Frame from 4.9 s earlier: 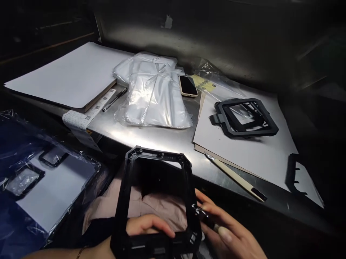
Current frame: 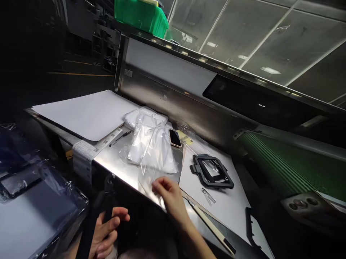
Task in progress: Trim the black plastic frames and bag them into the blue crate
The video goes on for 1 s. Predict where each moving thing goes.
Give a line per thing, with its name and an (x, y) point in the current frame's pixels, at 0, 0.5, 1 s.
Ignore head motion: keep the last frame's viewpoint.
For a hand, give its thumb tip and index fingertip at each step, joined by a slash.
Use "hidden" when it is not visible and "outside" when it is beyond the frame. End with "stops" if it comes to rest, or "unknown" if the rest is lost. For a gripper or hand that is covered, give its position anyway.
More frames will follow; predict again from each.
black plastic frame: (98, 219) outside outside
clear plastic bag: (151, 180) outside outside
left hand: (122, 213)/(120, 216) outside (109, 236)/(107, 232)
right hand: (151, 178)/(151, 186) outside (156, 247)/(154, 253)

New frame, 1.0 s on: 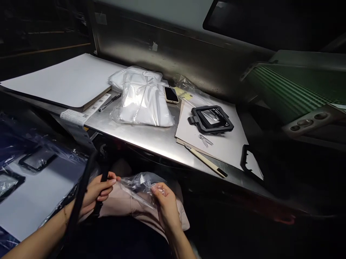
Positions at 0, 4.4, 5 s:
black plastic frame: (211, 119) (155, 136) (154, 162)
left hand: (115, 179)/(113, 178) (118, 143)/(128, 143) (134, 162)/(138, 158)
right hand: (157, 182)/(156, 186) (174, 163)/(167, 156) (183, 168)/(173, 161)

